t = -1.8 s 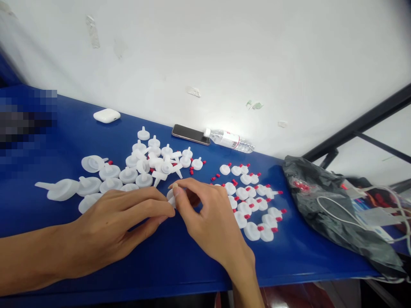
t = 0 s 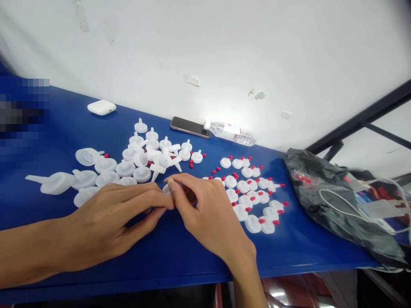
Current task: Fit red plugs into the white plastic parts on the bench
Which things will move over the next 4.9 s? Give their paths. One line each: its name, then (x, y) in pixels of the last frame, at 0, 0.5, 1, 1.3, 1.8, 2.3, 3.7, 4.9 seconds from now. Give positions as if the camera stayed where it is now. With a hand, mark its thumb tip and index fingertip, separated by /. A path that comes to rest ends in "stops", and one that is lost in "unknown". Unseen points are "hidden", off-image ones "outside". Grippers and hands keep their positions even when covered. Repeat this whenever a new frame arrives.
white plastic nozzle cap: (168, 191) (168, 190) (167, 190) (166, 190) (166, 191) (165, 191) (167, 192) (178, 175)
left hand: (159, 204)/(170, 208) (160, 204)/(171, 203) (160, 206)/(171, 205) (158, 206)/(169, 208) (160, 207)/(171, 208) (162, 207)/(172, 208) (158, 208)/(172, 209) (157, 184)/(167, 188)
right hand: (171, 185)/(167, 201) (172, 182)/(163, 196) (171, 184)/(160, 192) (173, 186)/(160, 190) (171, 187)/(160, 190) (171, 187)/(160, 191) (170, 185)/(163, 196) (183, 172)/(177, 166)

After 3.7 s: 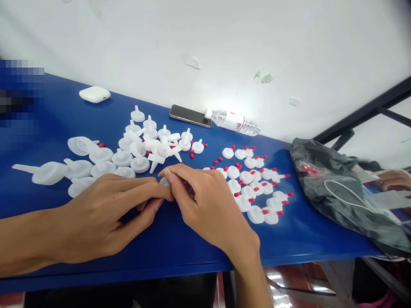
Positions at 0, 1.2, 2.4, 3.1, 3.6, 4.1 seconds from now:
white plastic nozzle cap: (165, 182) (177, 164) (174, 164) (158, 160) (161, 163) (165, 174)
left hand: (156, 199)/(170, 199) (153, 174)/(164, 178) (160, 173)/(164, 166) (154, 178)/(151, 176) (150, 180)/(158, 181) (146, 181)/(164, 185)
right hand: (169, 175)/(161, 186) (182, 161)/(175, 154) (175, 159)/(168, 155) (164, 187)/(147, 146) (161, 182)/(151, 154) (151, 187)/(148, 165)

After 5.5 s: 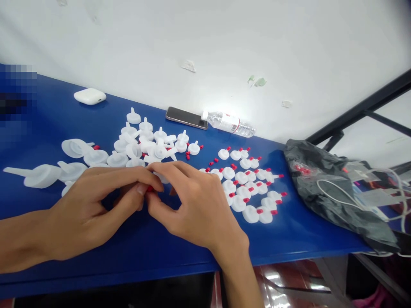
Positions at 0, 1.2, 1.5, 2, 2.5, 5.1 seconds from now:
white plastic nozzle cap: (162, 177) (164, 178) (165, 181) (167, 183) (167, 183) (178, 158)
small red plug: (150, 189) (151, 188) (152, 189) (153, 188) (154, 187) (171, 171)
right hand: (151, 188)/(145, 171) (151, 188)/(150, 176) (150, 189)/(153, 182) (150, 190)/(159, 187) (151, 188)/(159, 187) (171, 177)/(160, 155)

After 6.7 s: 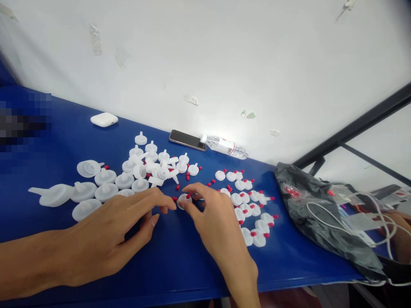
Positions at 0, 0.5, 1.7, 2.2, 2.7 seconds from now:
left hand: (152, 214)/(173, 210) (150, 216)/(169, 219) (149, 218)/(168, 225) (150, 219)/(166, 227) (150, 215)/(164, 221)
right hand: (183, 199)/(179, 194) (214, 196)/(207, 190) (246, 192)/(239, 191) (247, 192)/(240, 192) (186, 197)/(176, 197)

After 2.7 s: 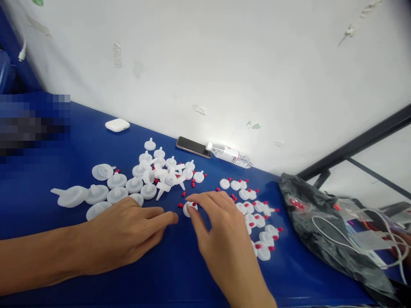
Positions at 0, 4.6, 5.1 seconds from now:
left hand: (159, 221)/(171, 227) (165, 200)/(151, 229) (148, 214)/(150, 226)

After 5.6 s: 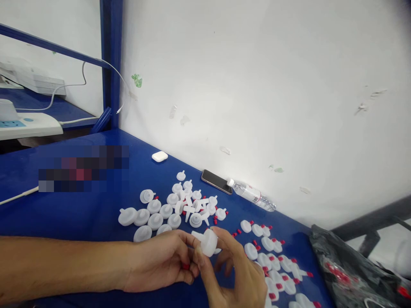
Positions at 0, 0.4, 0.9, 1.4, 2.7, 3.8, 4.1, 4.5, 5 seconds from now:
white plastic nozzle cap: (207, 242) (210, 241) (214, 241) (220, 242) (216, 234) (213, 251) (210, 252) stops
small red plug: (186, 266) hidden hidden hidden hidden (209, 273) stops
left hand: (185, 272)/(197, 257) (218, 262)/(208, 257) (216, 238)/(198, 264) (213, 223)/(200, 244) (212, 223)/(209, 228) (211, 294)/(221, 247) (215, 293)/(224, 264) (211, 297)/(212, 267) (216, 292)/(208, 271)
right hand: (204, 249)/(214, 232) (204, 248)/(215, 232) (208, 245)/(216, 232) (211, 242)/(221, 234) (210, 240)/(220, 226) (202, 272)/(214, 235) (200, 273)/(212, 229) (198, 278)/(204, 229) (202, 268)/(204, 224)

